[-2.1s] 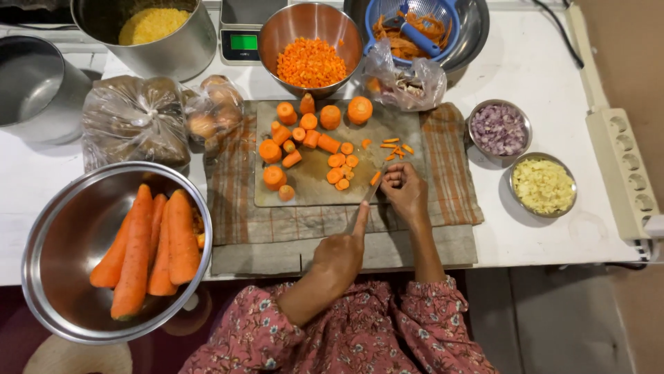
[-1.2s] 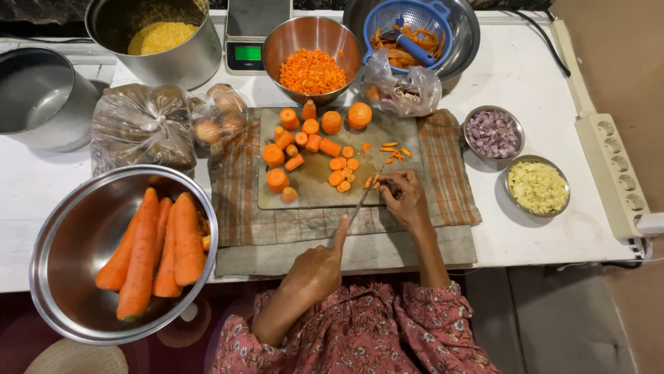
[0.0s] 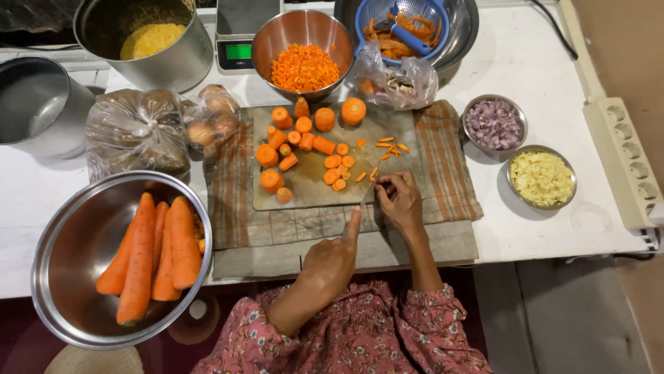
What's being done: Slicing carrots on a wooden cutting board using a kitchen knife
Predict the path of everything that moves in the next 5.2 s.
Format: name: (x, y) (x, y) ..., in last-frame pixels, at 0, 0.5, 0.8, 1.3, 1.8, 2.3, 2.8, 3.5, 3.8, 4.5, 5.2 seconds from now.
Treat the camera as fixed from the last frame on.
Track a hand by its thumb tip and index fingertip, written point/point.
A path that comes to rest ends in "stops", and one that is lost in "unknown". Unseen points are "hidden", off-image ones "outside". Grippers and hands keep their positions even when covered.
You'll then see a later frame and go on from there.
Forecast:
kitchen knife: (363, 201) (346, 205) (344, 204) (340, 203) (342, 206) (352, 200) (357, 198) (338, 201) (336, 197) (330, 198) (334, 202)
small bunch of cut carrot strips: (372, 178) (369, 178) (370, 176) (367, 174) (366, 177) (365, 177) (365, 177) (366, 177) (361, 177) stops
left hand: (336, 260)/(354, 210) (316, 274)/(334, 215) (319, 276)/(331, 215) (310, 270)/(325, 215) (313, 276)/(327, 216) (332, 259)/(342, 209) (339, 253)/(348, 206) (315, 268)/(324, 216) (312, 265)/(322, 214) (306, 263)/(314, 212) (312, 265)/(320, 214)
right hand: (380, 187)/(380, 181) (373, 187)/(370, 174) (375, 186)/(377, 180) (379, 172)/(371, 163) (374, 183)/(376, 177) (373, 184)/(373, 176) (377, 182)/(375, 175) (371, 179)/(372, 173) (385, 178)/(385, 172) (363, 178)/(353, 171) (367, 178)/(367, 172)

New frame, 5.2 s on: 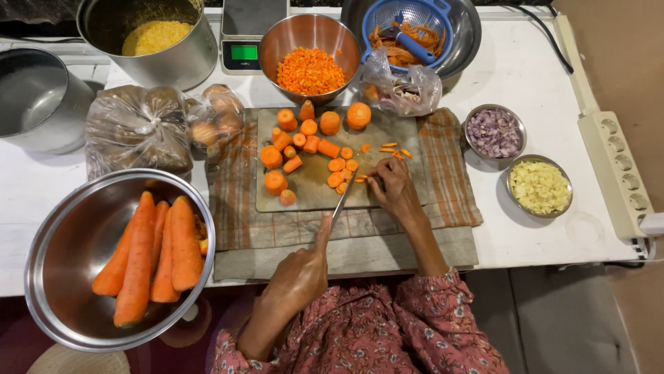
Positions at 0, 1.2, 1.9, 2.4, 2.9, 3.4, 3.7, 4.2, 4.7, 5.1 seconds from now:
kitchen knife: (340, 204) (362, 200) (334, 197) (345, 199) (352, 198) (353, 197) (341, 196) (305, 207) stops
small bunch of cut carrot strips: (361, 179) (376, 185) (384, 183) (360, 183) (362, 183) (372, 183) (368, 184) (383, 184) (378, 184) (378, 187)
left hand: (317, 266)/(326, 215) (339, 260)/(351, 210) (311, 264)/(319, 213) (323, 265)/(334, 213) (333, 264)/(341, 211) (330, 264)/(340, 213) (318, 263)/(329, 212) (295, 256)/(298, 214) (291, 254)/(294, 212) (295, 249)/(298, 208)
right hand: (371, 180)/(371, 175) (382, 188)/(382, 184) (376, 185)/(377, 180) (365, 186)/(366, 182) (367, 185)/(368, 184) (375, 187)/(375, 180) (364, 189)/(362, 181) (391, 191)/(393, 180) (378, 191)/(380, 170) (370, 192)/(368, 182)

